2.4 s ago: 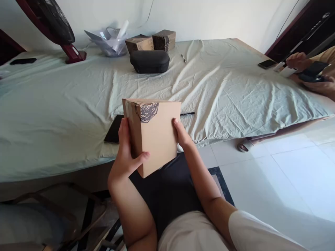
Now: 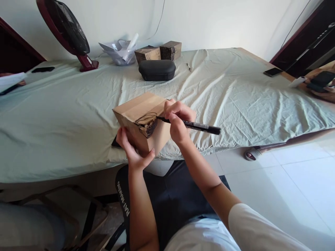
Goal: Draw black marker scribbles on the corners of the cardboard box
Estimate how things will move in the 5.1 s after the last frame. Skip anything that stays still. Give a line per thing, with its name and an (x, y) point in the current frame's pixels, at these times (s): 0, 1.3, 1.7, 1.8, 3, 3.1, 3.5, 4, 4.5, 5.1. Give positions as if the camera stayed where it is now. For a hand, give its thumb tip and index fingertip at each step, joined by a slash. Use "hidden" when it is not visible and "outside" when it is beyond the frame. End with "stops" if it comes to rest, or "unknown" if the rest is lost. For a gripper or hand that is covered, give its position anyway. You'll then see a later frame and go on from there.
cardboard box with scribbled corner: (144, 123) (143, 125) (138, 131) (138, 131) (144, 144) (145, 144) (144, 145) (141, 145) (129, 137) (129, 135)
black marker: (189, 125) (188, 137) (182, 144) (181, 144) (181, 134) (182, 135) (180, 141) (176, 148) (172, 147) (176, 142)
left hand: (157, 149)/(124, 128) (157, 150)/(130, 128) (153, 151)/(126, 126) (153, 151)/(126, 126) (149, 154)/(121, 127) (149, 154)/(121, 127) (148, 155)/(119, 127) (151, 156)/(118, 128) (153, 150)/(116, 128) (151, 152)/(120, 128)
right hand: (168, 112)/(168, 120) (160, 129)/(162, 137) (161, 133)/(158, 136) (159, 133)/(157, 136) (162, 124)/(164, 125) (162, 125)/(164, 126) (159, 131)/(160, 132) (153, 140)/(154, 139) (153, 133)/(154, 136) (157, 128)/(158, 132)

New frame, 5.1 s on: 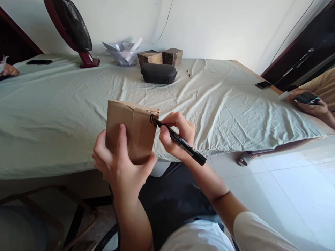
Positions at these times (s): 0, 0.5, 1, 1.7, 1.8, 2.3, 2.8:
cardboard box with scribbled corner: (132, 132) (137, 132) (136, 130) (142, 130) stops
black marker: (180, 141) (181, 141) (195, 135) (200, 133) (201, 133) (207, 128) (210, 124)
left hand: (152, 151)/(125, 125) (155, 151)/(132, 125) (149, 154)/(131, 129) (150, 157)/(132, 134) (150, 157)/(133, 135) (151, 158)/(133, 136) (151, 161)/(126, 138)
right hand: (162, 127)/(163, 130) (162, 126)/(164, 128) (164, 125)/(172, 127) (169, 129)/(177, 130) (170, 128)/(178, 130) (173, 125)/(184, 129) (178, 121)/(187, 126)

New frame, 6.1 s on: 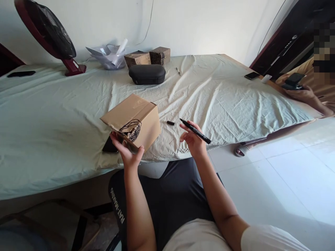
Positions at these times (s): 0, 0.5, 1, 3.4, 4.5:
cardboard box with scribbled corner: (133, 122) (131, 116) (129, 114) (128, 110) (128, 110)
black marker: (195, 131) (186, 136) (181, 129) (185, 125) (186, 126)
black smartphone: (109, 144) (109, 144) (109, 144) hidden (90, 153)
left hand: (144, 145)/(109, 134) (143, 139)/(121, 132) (143, 138)/(123, 132) unknown
right hand: (186, 131)/(187, 123) (187, 131)/(185, 127) (182, 131)/(178, 128) (170, 125)/(173, 120) (172, 125)/(173, 122)

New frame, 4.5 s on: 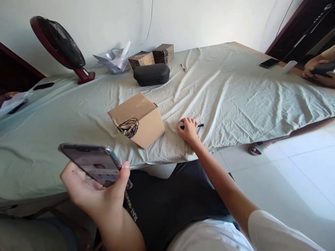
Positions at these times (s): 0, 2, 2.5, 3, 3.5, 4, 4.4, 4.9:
cardboard box with scribbled corner: (138, 119) (138, 119) (138, 119) (138, 119) (145, 117) (156, 121) (152, 124) (152, 125)
black smartphone: (95, 166) hidden (114, 145) stops

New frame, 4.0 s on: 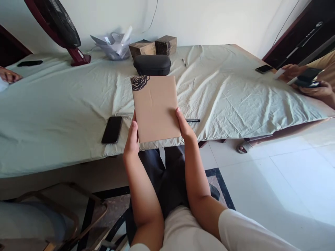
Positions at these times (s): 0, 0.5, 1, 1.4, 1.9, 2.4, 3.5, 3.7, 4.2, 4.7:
cardboard box with scribbled corner: (155, 109) (152, 111) (152, 113) (153, 109) (156, 111) (153, 113) (153, 121) (150, 103) (151, 110) (154, 110)
left hand: (132, 120)/(141, 110) (130, 123)/(135, 112) (136, 124)/(136, 117) (134, 120)/(132, 99) (127, 117)/(132, 110) (117, 120)/(141, 120) (128, 121)/(138, 120) (140, 128)/(131, 109) (151, 134)/(147, 121) (142, 127)/(141, 116)

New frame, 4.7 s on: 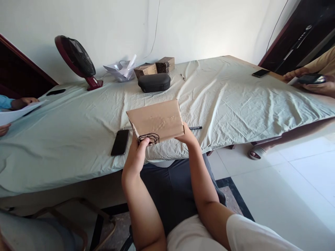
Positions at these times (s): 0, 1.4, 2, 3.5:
cardboard box with scribbled corner: (156, 122) (150, 128) (149, 129) (154, 127)
black marker: (193, 128) (185, 127) (189, 123) (169, 113)
left hand: (146, 137)/(145, 127) (149, 139)/(131, 124) (149, 139)/(130, 125) (157, 137)/(138, 124)
right hand: (165, 133)/(164, 118) (181, 128)/(182, 128) (188, 126)/(182, 118) (162, 103)/(163, 109)

